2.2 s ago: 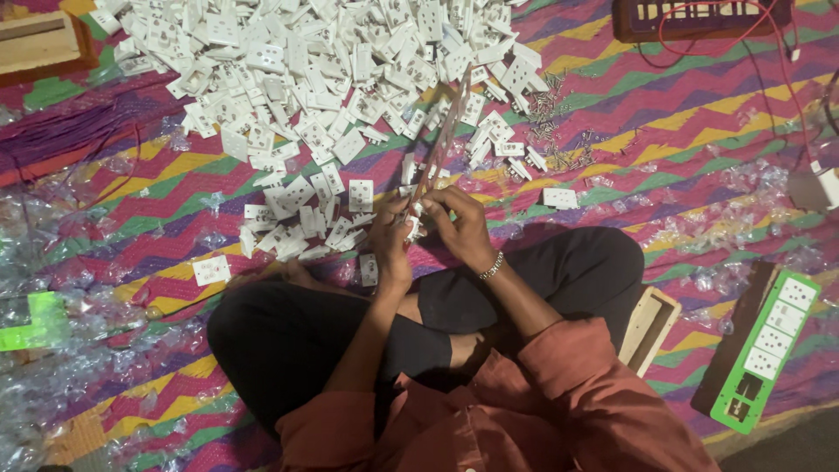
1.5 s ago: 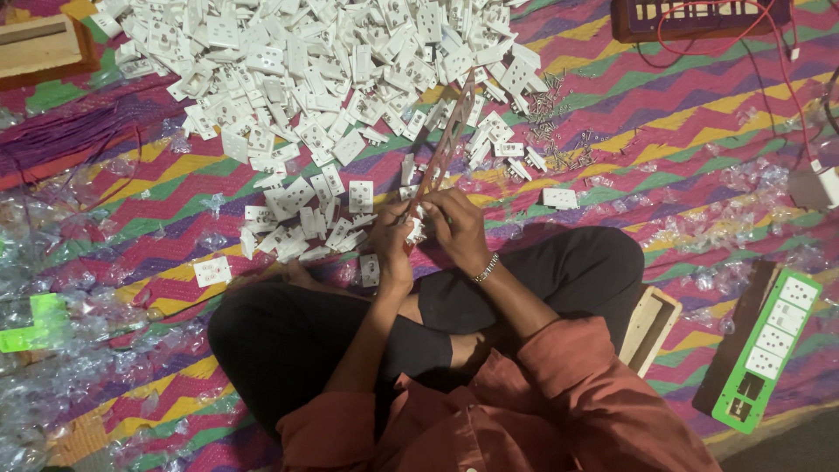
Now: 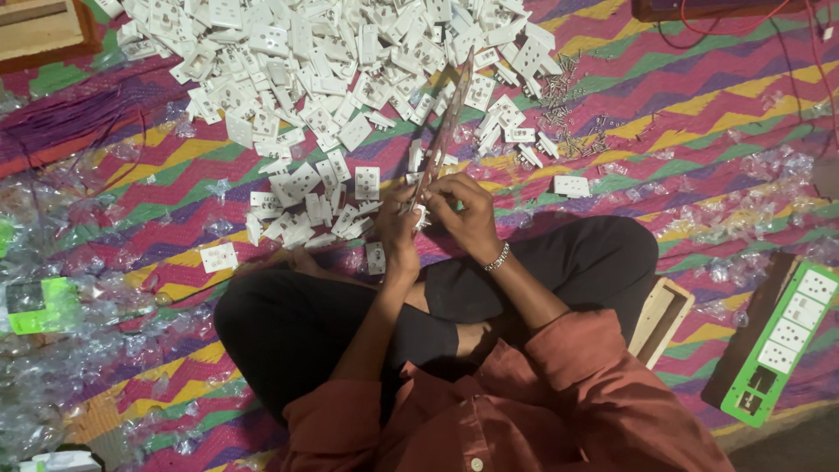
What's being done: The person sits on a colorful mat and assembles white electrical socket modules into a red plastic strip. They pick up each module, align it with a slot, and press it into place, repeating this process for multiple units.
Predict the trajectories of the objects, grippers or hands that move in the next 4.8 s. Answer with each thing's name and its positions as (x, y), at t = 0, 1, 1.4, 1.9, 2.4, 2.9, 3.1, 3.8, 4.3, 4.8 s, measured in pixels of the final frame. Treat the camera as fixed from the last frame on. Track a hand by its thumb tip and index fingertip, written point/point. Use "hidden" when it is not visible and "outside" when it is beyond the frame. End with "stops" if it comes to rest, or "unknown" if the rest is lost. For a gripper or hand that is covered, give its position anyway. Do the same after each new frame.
red plastic slotted strip: (444, 128) (448, 138) (447, 143) (448, 145) (448, 146) (448, 149) (449, 150) (448, 150) (447, 151) (437, 140)
white socket module: (419, 215) (432, 208) (432, 208) (433, 209) (433, 210) (435, 210) (436, 211) (436, 206) stops
left hand: (413, 212)/(416, 189) (428, 211)/(428, 187) (428, 211)/(429, 185) (429, 211)/(430, 185) (431, 212)/(432, 186) (434, 211)/(433, 185) (435, 212)/(434, 185) (438, 210)/(435, 184) (435, 211)/(433, 185) (454, 215)/(430, 182)
right hand: (429, 196)/(431, 190) (442, 189)/(443, 183) (442, 190)/(443, 185) (445, 190)/(445, 186) (444, 190)/(446, 184) (445, 191)/(445, 184) (445, 190)/(446, 184) (448, 186)/(451, 184) (449, 184)/(452, 184) (475, 171)/(460, 179)

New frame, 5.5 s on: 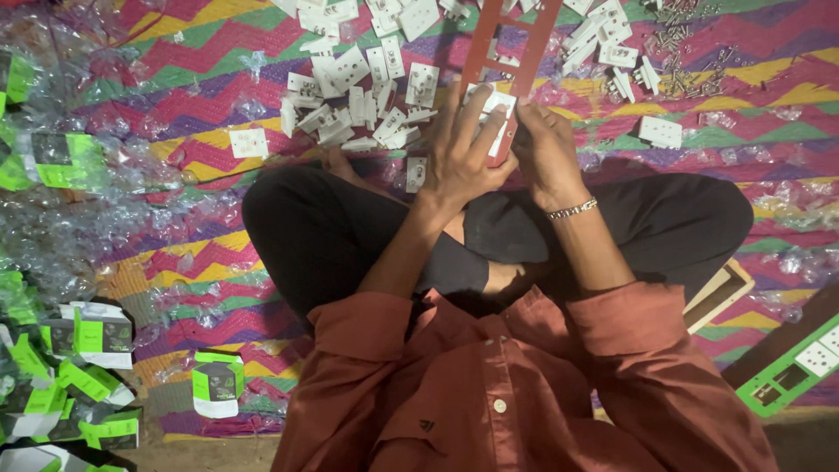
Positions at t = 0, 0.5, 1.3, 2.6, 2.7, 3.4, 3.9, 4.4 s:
red plastic slotted strip: (513, 39) (526, 6) (524, 36) (492, 45) (494, 40) (506, 42) (505, 43) (507, 30)
white socket module: (492, 118) (501, 110) (492, 118) (471, 134) (471, 134) (484, 126) (484, 120) (485, 112)
left hand: (505, 148)/(500, 112) (515, 145)/(509, 110) (491, 149)/(496, 124) (488, 152)/(483, 117) (486, 152)/(483, 118) (499, 147)/(494, 112) (498, 142)/(492, 104) (506, 138)/(493, 104)
right hand: (525, 102)/(513, 116) (529, 95)/(524, 111) (504, 119)/(511, 122) (679, 35)/(682, 31) (664, 34)/(664, 29) (670, 22)/(673, 18) (677, 15)/outside (654, 12)/outside

